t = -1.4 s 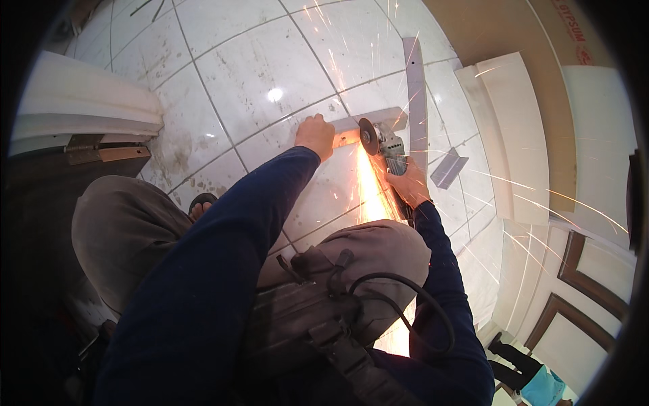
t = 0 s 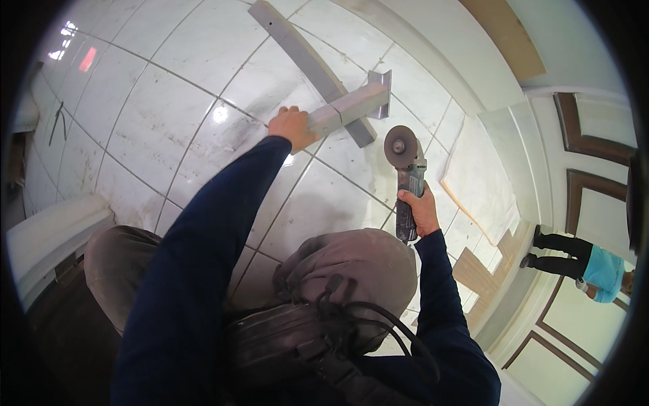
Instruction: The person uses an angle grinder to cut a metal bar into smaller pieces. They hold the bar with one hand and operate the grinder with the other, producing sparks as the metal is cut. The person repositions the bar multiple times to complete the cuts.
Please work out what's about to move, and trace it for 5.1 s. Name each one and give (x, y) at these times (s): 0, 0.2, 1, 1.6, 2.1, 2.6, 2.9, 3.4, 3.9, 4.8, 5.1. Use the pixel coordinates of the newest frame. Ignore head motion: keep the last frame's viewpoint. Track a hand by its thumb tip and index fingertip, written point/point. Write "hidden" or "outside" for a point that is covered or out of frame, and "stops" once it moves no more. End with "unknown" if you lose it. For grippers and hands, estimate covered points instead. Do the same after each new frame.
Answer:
angle grinder: (409, 178) (418, 189) (416, 186) (397, 166) (393, 161) (359, 151) (346, 147) (344, 146) (341, 140) stops
short grey metal bar: (340, 112) (345, 110) (289, 156) (307, 117) (296, 124) stops
long grey metal bar: (313, 69) (318, 68) (269, 105) (267, 105) stops
left hand: (315, 139)/(304, 119) (322, 124)/(319, 99) (270, 144)/(269, 117) (290, 144)/(277, 123) (273, 154)/(263, 135) stops
right hand: (401, 193)/(407, 185) (410, 204)/(414, 195) (409, 201)/(412, 194) (392, 184)/(399, 172) (387, 180)/(396, 167) (358, 175)/(373, 154) (347, 173)/(363, 150) (346, 171)/(360, 149) (342, 167)/(356, 144) stops

